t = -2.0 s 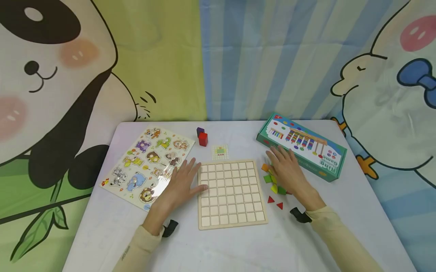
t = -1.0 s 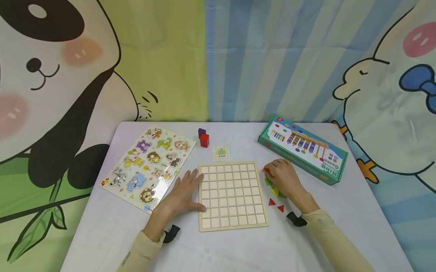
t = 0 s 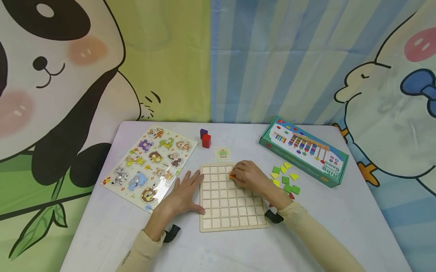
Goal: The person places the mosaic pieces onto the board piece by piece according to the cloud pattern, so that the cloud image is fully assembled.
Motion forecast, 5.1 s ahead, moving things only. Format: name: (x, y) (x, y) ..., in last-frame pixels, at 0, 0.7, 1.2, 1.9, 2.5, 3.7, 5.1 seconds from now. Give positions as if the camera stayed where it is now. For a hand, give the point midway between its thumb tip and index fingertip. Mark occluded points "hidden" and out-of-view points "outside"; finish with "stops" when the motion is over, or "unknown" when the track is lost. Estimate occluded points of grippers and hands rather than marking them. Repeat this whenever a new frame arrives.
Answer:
yellow mosaic tile: (283, 169) (283, 169) (283, 169) hidden hidden (279, 173) (238, 176)
right hand: (230, 179) (228, 179) (230, 179) (275, 167) (282, 171) (276, 174) (235, 178)

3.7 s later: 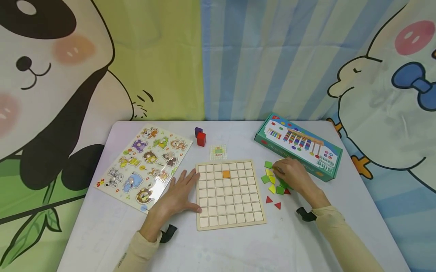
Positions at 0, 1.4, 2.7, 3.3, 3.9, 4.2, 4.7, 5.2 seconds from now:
yellow mosaic tile: (275, 169) (234, 174) stops
yellow mosaic tile: (283, 161) (283, 161) (283, 161) (282, 162) (282, 163) (282, 163) (283, 165) (270, 166)
right hand: (272, 171) (231, 176) (236, 176) (271, 162) (281, 165) (280, 167) (281, 168) (268, 168)

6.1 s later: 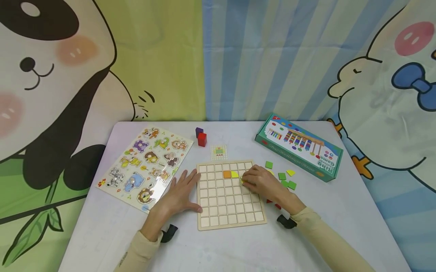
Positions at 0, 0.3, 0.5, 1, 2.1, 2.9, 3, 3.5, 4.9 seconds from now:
right hand: (241, 184) (241, 185) (241, 185) (247, 182) (289, 175) (288, 175) (288, 176) (287, 176) (285, 178)

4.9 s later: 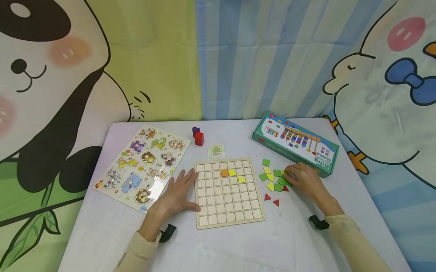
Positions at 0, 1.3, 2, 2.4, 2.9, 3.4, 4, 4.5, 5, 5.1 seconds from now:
yellow mosaic tile: (285, 172) (282, 172) (281, 172) (282, 171) (281, 171) (269, 171) (243, 186) stops
right hand: (282, 176) (279, 176) (278, 175) (279, 174) (279, 173) (265, 176) (240, 190) (241, 190) (242, 190) (245, 187)

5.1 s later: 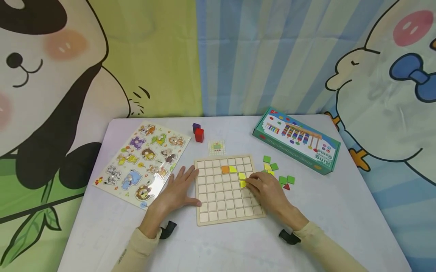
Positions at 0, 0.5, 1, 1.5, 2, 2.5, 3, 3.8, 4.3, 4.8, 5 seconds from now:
green square tile: (275, 166) (275, 166) (274, 167) (274, 166) (274, 166) (249, 168) (235, 177) stops
right hand: (246, 184) (273, 166) (273, 169) (275, 168) (275, 169) (251, 172) (234, 179) (234, 179) (252, 167) (268, 160) (267, 161)

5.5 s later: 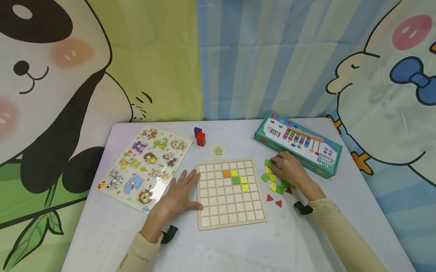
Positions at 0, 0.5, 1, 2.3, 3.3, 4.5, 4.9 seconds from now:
green square tile: (268, 162) (265, 163) (250, 173) (237, 188) stops
right hand: (268, 165) (266, 165) (250, 177) (237, 191) (270, 179) (294, 185) (294, 184)

